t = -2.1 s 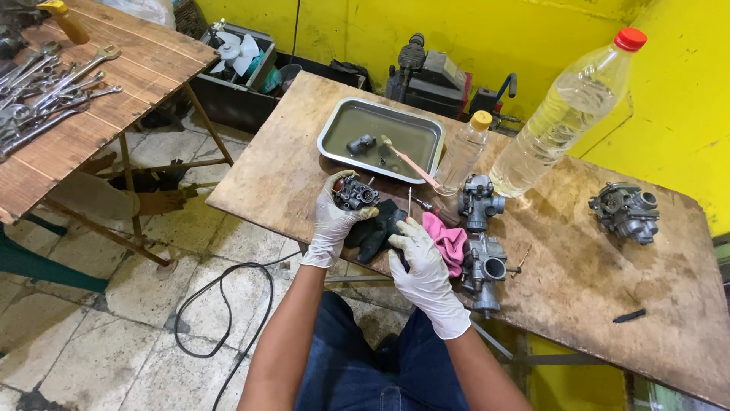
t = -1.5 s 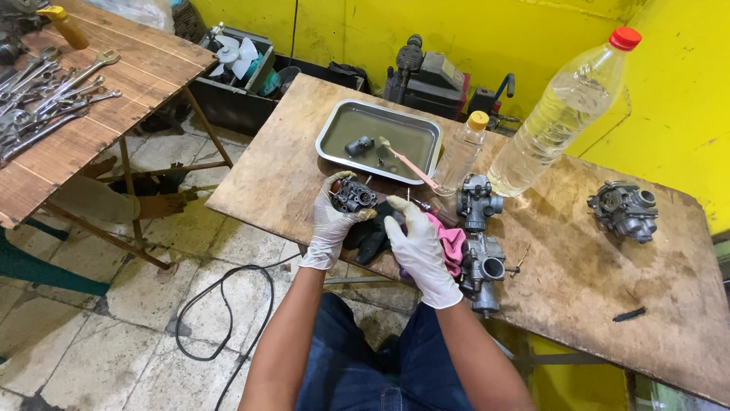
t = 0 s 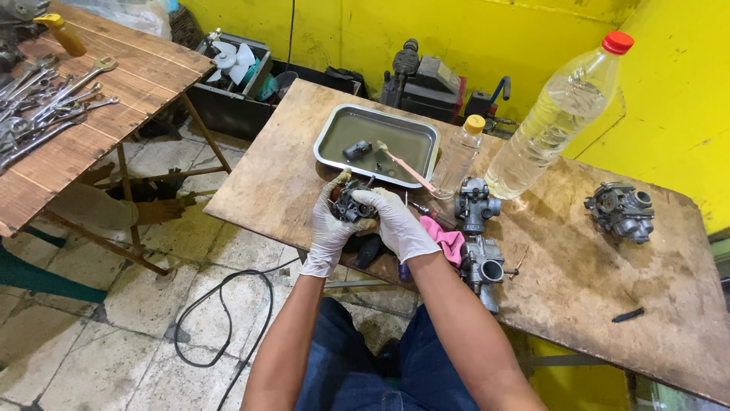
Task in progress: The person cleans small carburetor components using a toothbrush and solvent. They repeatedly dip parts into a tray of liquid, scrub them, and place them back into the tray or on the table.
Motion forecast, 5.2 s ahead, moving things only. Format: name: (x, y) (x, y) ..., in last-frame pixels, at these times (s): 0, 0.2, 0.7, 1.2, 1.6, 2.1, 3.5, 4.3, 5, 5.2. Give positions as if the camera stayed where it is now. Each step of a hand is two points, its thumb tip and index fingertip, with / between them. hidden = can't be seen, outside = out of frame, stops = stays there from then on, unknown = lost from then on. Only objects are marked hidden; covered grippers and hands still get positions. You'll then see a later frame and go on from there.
carburetor body with copper-colored floats: (352, 201) (352, 196) (355, 185) (357, 161) (388, 109) (391, 121) (397, 133) stops
small dark metal carburetor cap: (383, 168) (383, 168) (383, 168) (383, 168) (383, 168) (383, 168) hidden (382, 155) (378, 199) (373, 225)
left hand: (372, 224)/(343, 173) (373, 221)/(340, 167) (375, 221)/(342, 163) (382, 217)/(342, 160) (359, 195)/(338, 166) (362, 194)/(342, 166) (359, 192)/(344, 167) stops
right hand: (352, 189)/(360, 192) (351, 188)/(356, 186) (347, 183)/(356, 165) (345, 165)/(358, 152) (375, 114)/(390, 102) (391, 128)/(393, 125) (373, 166)/(370, 162) (387, 155)/(383, 148) (383, 198)/(372, 193) (379, 220)/(368, 217)

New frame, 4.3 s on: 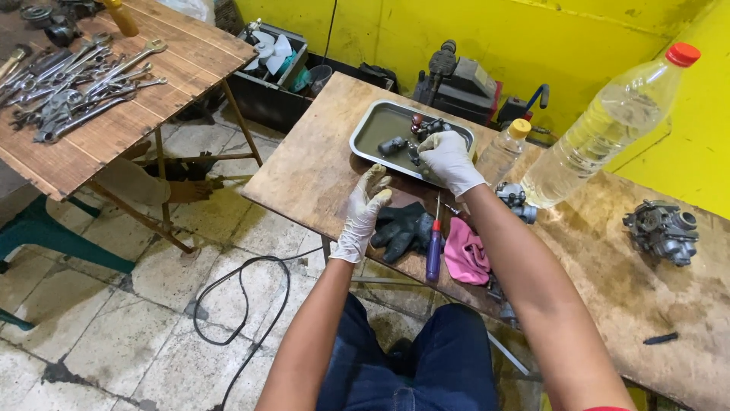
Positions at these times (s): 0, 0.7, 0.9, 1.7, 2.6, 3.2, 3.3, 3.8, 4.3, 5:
pink toothbrush: (431, 167) (431, 167) (431, 167) (431, 167) (437, 175) (439, 190) (441, 192) (440, 279) (441, 289) (434, 273)
small dark metal carburetor cap: (415, 154) (412, 198) (404, 224) (405, 228) (405, 228) (406, 223) stops
left hand: (391, 190)/(378, 164) (390, 190)/(379, 166) (388, 191)/(378, 168) (393, 191)/(391, 175) (402, 201)/(401, 187) (415, 217)/(413, 205) (415, 217)/(413, 206) (415, 221)/(414, 210) (415, 225)/(412, 215) (416, 228)/(414, 219)
right hand: (421, 155)/(418, 148) (417, 197)/(407, 191) (411, 219)/(400, 214) (417, 289)/(416, 280) (451, 177)/(452, 177) (445, 191)/(450, 193) (443, 197)/(447, 197) (441, 276)/(439, 259) (430, 279)/(428, 265) (433, 268)/(431, 257)

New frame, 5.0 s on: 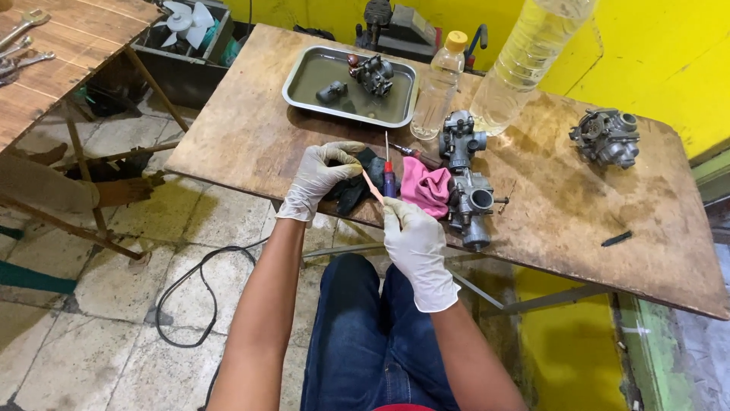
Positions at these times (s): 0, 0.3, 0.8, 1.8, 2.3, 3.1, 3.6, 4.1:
pink toothbrush: (375, 191) (371, 193) (369, 199) (366, 200) (364, 201) (362, 203) (375, 208) (364, 197)
right hand: (388, 210)/(385, 199) (382, 217)/(376, 200) (379, 231)/(374, 213) (371, 225)/(367, 210) (368, 232)/(365, 214) (371, 239)/(366, 213) (390, 247)/(382, 226) (368, 227)/(366, 211)

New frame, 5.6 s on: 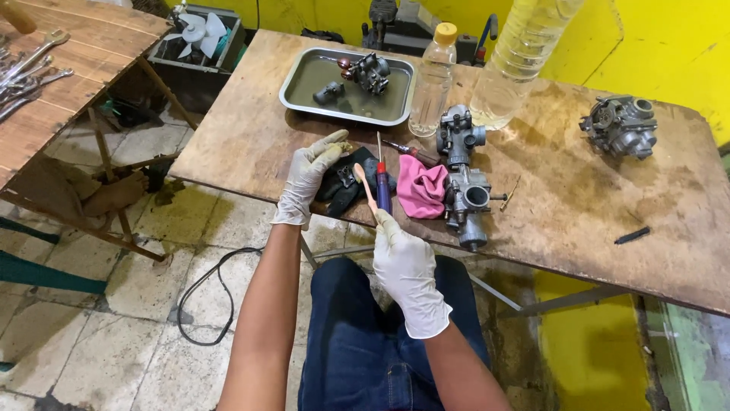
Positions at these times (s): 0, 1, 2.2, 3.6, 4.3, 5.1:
pink toothbrush: (370, 195) (351, 198) (360, 200) (358, 203) (356, 193) (356, 202)
left hand: (344, 148)/(349, 136) (359, 160)/(357, 157) (351, 170)/(357, 158) (355, 173)/(349, 166) (354, 167)/(350, 160) (351, 168)/(347, 161)
right hand: (381, 229)/(376, 212) (355, 230)/(353, 213) (377, 233)/(365, 211) (371, 233)/(365, 217) (365, 219)/(360, 206) (374, 232)/(364, 212)

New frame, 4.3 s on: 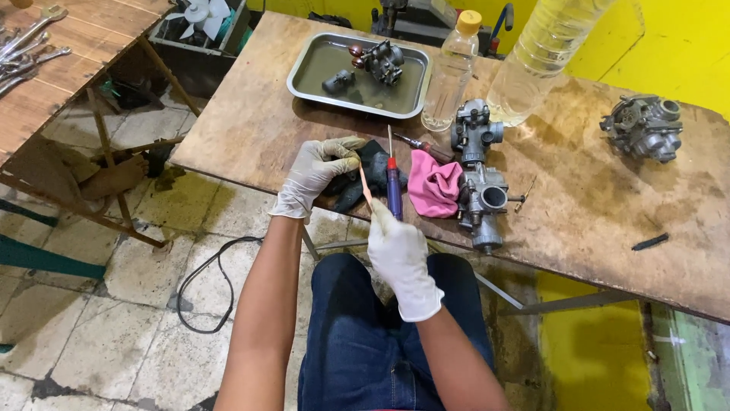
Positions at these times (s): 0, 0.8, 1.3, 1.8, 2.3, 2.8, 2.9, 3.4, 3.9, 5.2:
pink toothbrush: (366, 191) (367, 201) (364, 199) (371, 208) (385, 205) (370, 202) (361, 202) (354, 191) (353, 188) (374, 200)
small dark metal carburetor cap: (356, 161) (352, 167) (352, 172) (353, 168) (347, 170) (337, 172) stops
left hand: (365, 163)/(361, 155) (362, 164)/(358, 157) (365, 166)/(359, 159) (364, 164)/(358, 158) (349, 168)/(343, 159) (341, 177)/(338, 170) (341, 176)/(337, 168) (345, 179)/(339, 170) (344, 180)/(340, 171) (336, 162)/(340, 156)
right hand: (375, 218)/(371, 204) (385, 232)/(374, 211) (385, 228)/(372, 207) (394, 243)/(387, 225) (405, 242)/(404, 224) (384, 234)/(385, 216) (376, 229)/(376, 214) (369, 223)/(367, 206) (368, 220)/(367, 205) (391, 238)/(390, 218)

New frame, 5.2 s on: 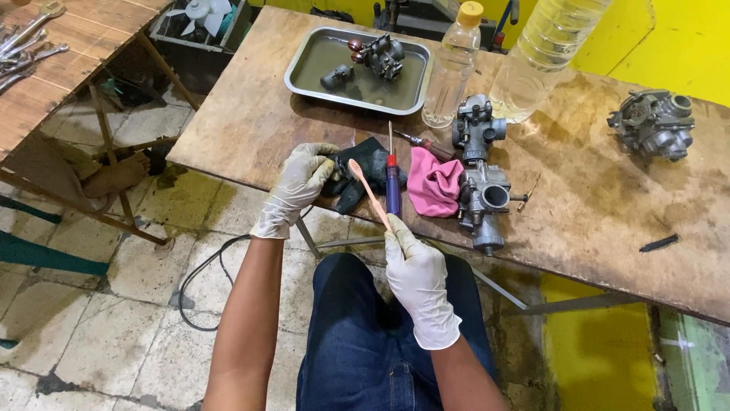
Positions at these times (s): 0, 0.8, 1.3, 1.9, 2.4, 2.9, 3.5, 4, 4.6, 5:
pink toothbrush: (373, 198) (359, 196) (360, 195) (357, 188) (369, 176) (370, 178) (360, 148) (358, 151) (342, 127) (342, 127)
small dark metal carburetor cap: (336, 170) (336, 166) (339, 165) (341, 165) (341, 167) (340, 167) (331, 159) (319, 156) (317, 164) (315, 159)
left hand: (335, 158)/(339, 152) (334, 161)/(333, 173) (338, 164)/(333, 174) (337, 163)/(332, 171) (334, 159)/(333, 165) (334, 158)/(334, 164) (321, 146)/(329, 145) (312, 143)/(325, 139) (315, 140)/(326, 142) (302, 133)/(303, 121)
right hand: (391, 236)/(390, 216) (374, 234)/(373, 219) (373, 242)/(377, 228) (370, 218)/(369, 203) (380, 208)/(379, 196) (379, 210)/(381, 206) (372, 172)/(373, 163) (367, 164)/(366, 141) (311, 158)/(310, 141) (323, 161)/(315, 138)

